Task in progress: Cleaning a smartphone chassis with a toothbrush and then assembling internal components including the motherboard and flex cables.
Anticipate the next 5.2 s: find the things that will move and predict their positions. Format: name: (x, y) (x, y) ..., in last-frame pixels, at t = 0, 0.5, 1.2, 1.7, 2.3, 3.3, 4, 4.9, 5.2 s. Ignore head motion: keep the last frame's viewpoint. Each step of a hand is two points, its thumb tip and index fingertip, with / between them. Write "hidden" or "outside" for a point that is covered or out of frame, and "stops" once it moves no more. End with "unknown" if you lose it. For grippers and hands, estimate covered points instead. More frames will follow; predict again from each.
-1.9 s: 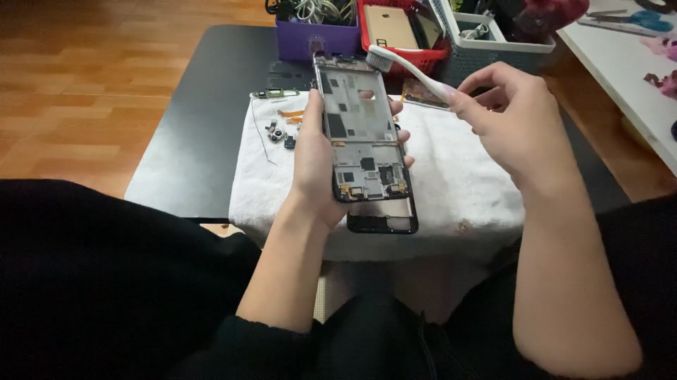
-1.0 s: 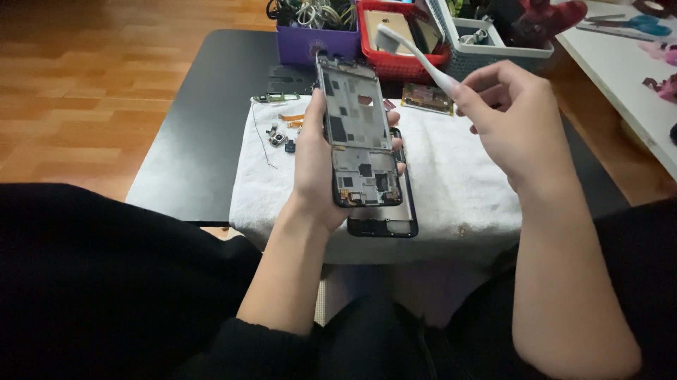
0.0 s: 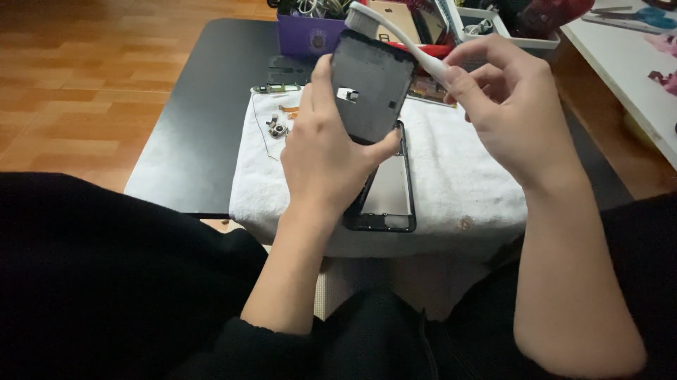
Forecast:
white and pink toothbrush: (425, 60) (436, 65) (430, 76) (441, 73) (412, 83) (422, 78) (436, 89) (410, 86) (417, 74)
smartphone metal chassis: (365, 114) (378, 122) (371, 121) (370, 116) (373, 127) (375, 127) (344, 108) (365, 114) (370, 116)
left hand: (395, 131)/(325, 59) (407, 144)/(343, 65) (350, 97)/(355, 85) (335, 79)/(396, 87) (343, 83)/(410, 93) (330, 82)/(411, 94) (298, 68)/(379, 74) (329, 79)/(396, 87) (334, 77)/(398, 88)
right hand: (443, 72)/(439, 65) (453, 75)/(450, 71) (444, 83)/(443, 79) (454, 79)/(459, 79) (430, 89)/(423, 85) (443, 84)/(439, 79) (451, 101)/(448, 92) (425, 100)/(417, 91) (435, 90)/(428, 80)

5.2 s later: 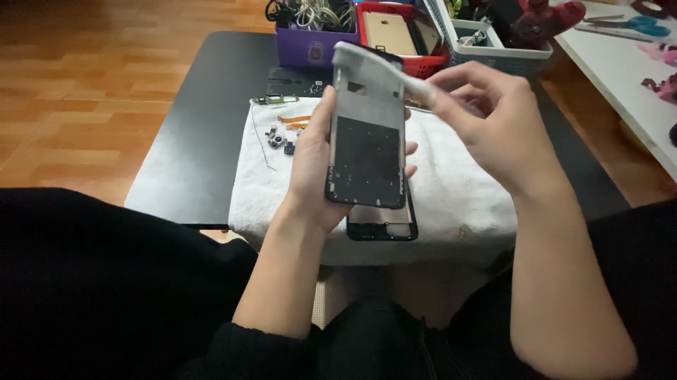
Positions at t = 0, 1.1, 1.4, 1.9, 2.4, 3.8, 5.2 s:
white and pink toothbrush: (413, 85) (389, 135) (387, 142) (401, 155) (416, 132) (391, 140) (421, 141)
smartphone metal chassis: (367, 127) (335, 108) (334, 107) (311, 101) (307, 101) (320, 102) (303, 109)
left hand: (331, 89)/(394, 99) (306, 97)/(347, 84) (295, 95)/(351, 85) (278, 99)/(324, 78) (270, 102)/(313, 77) (284, 97)/(336, 77) (274, 104)/(315, 82)
right hand: (430, 101)/(423, 91) (405, 150)/(395, 137) (403, 158)/(391, 144) (414, 168)/(402, 157) (433, 152)/(420, 131) (408, 154)/(395, 142) (437, 156)/(423, 139)

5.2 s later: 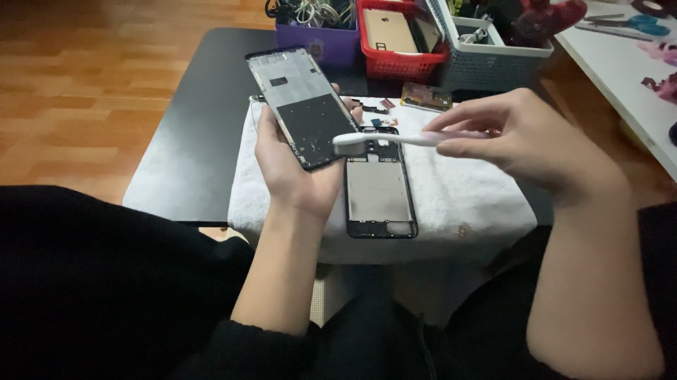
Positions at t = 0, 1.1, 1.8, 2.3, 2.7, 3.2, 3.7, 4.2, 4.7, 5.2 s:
white and pink toothbrush: (421, 138) (433, 104) (445, 67) (402, 106) (401, 119) (393, 131) (405, 152) (430, 69) (536, 67) (492, 120)
smartphone metal chassis: (303, 106) (333, 101) (392, 122) (367, 114) (366, 113) (347, 106) (316, 110) (367, 104) (477, 102) (456, 161)
left hand: (273, 100)/(315, 78) (317, 94)/(355, 89) (348, 89)/(428, 112) (302, 91)/(388, 104) (293, 92)/(388, 119) (268, 95)/(368, 87) (279, 96)/(335, 77) (365, 104)/(333, 78) (357, 108)/(341, 83) (369, 134)/(371, 120)
right hand: (437, 153)/(423, 137) (450, 123)/(443, 103) (454, 84)/(459, 63) (422, 122)/(413, 100) (419, 135)/(409, 113) (414, 148)/(400, 128) (417, 163)/(402, 163) (398, 97)/(393, 128) (519, 103)/(523, 120) (486, 165)/(493, 174)

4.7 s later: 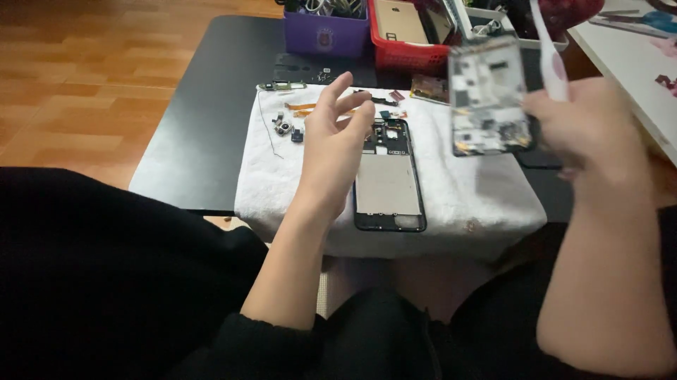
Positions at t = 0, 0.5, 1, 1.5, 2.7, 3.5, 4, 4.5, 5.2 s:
white and pink toothbrush: (550, 61) (502, 115) (505, 110) (500, 86) (489, 72) (430, 74) (407, 62) (414, 96) (382, 141)
smartphone metal chassis: (490, 96) (466, 157) (467, 167) stops
motherboard with copper shielding: (432, 89) (432, 89) (432, 89) (432, 89) (432, 89) (429, 87) (389, 67) (360, 92) (301, 96)
left hand: (367, 100)/(350, 75) (377, 127)/(379, 113) (373, 127)/(379, 116) (259, 109)/(260, 95) (252, 59)/(249, 66) (357, 95)/(350, 84) (330, 63)/(396, 73) (320, 68)/(350, 47) (257, 90)/(284, 56)
right hand: (531, 98)/(534, 115) (494, 161)/(501, 170) (486, 157)/(519, 165) (480, 115)/(488, 143) (490, 95)/(483, 119) (426, 108)/(435, 89) (386, 102)/(386, 93) (424, 121)/(407, 81) (396, 168)/(378, 141)

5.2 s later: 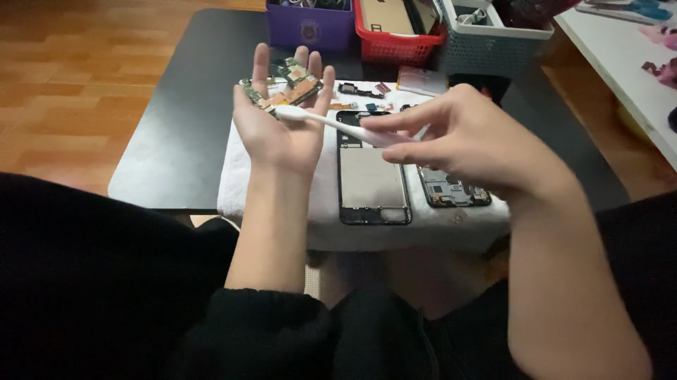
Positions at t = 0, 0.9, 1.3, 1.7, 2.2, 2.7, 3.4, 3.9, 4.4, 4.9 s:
white and pink toothbrush: (366, 134) (391, 104) (391, 99) (392, 104) (398, 93) (373, 113) (352, 103) (362, 86) (384, 85) (391, 95)
motherboard with copper shielding: (284, 90) (278, 82) (290, 85) (297, 87) (309, 88) (285, 87) (329, 85) (307, 85) (304, 86) (312, 90)
left hand: (238, 84)/(265, 49) (219, 80)/(263, 54) (231, 76)/(277, 48) (238, 74)/(294, 46) (256, 71)/(318, 48) (235, 81)/(284, 50) (269, 66)/(334, 36) (256, 43)/(300, 47) (270, 51)/(289, 40) (257, 64)/(296, 45)
right hand: (380, 161)/(362, 134) (409, 135)/(392, 93) (406, 129)/(390, 92) (407, 135)/(392, 96) (412, 124)/(395, 86) (392, 143)/(373, 111) (366, 130)/(348, 95) (378, 122)/(365, 81) (394, 112)/(381, 73) (402, 121)/(389, 86)

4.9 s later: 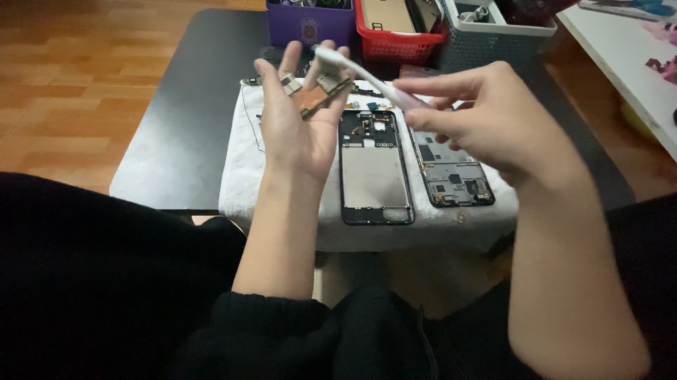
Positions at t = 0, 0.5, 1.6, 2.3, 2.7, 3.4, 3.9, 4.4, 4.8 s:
white and pink toothbrush: (394, 95) (391, 91) (370, 115) (358, 105) (356, 103) (377, 84) (385, 80) (385, 90) (383, 98)
motherboard with copper shielding: (313, 91) (317, 87) (314, 72) (325, 88) (322, 86) (305, 83) (309, 85) (313, 89) (286, 89)
left hand: (258, 65)/(297, 46) (264, 68)/(317, 44) (256, 61)/(306, 25) (266, 64)/(323, 31) (256, 67)/(314, 29) (238, 65)/(295, 30) (243, 68)/(294, 36) (250, 72)/(303, 45) (221, 80)/(270, 47)
right hand: (405, 121)/(391, 87) (402, 116)/(389, 84) (391, 147)/(370, 114) (374, 137)/(359, 101) (372, 135)/(359, 99) (387, 113)/(375, 73) (392, 109)/(386, 70) (394, 118)/(383, 84) (398, 125)/(383, 90)

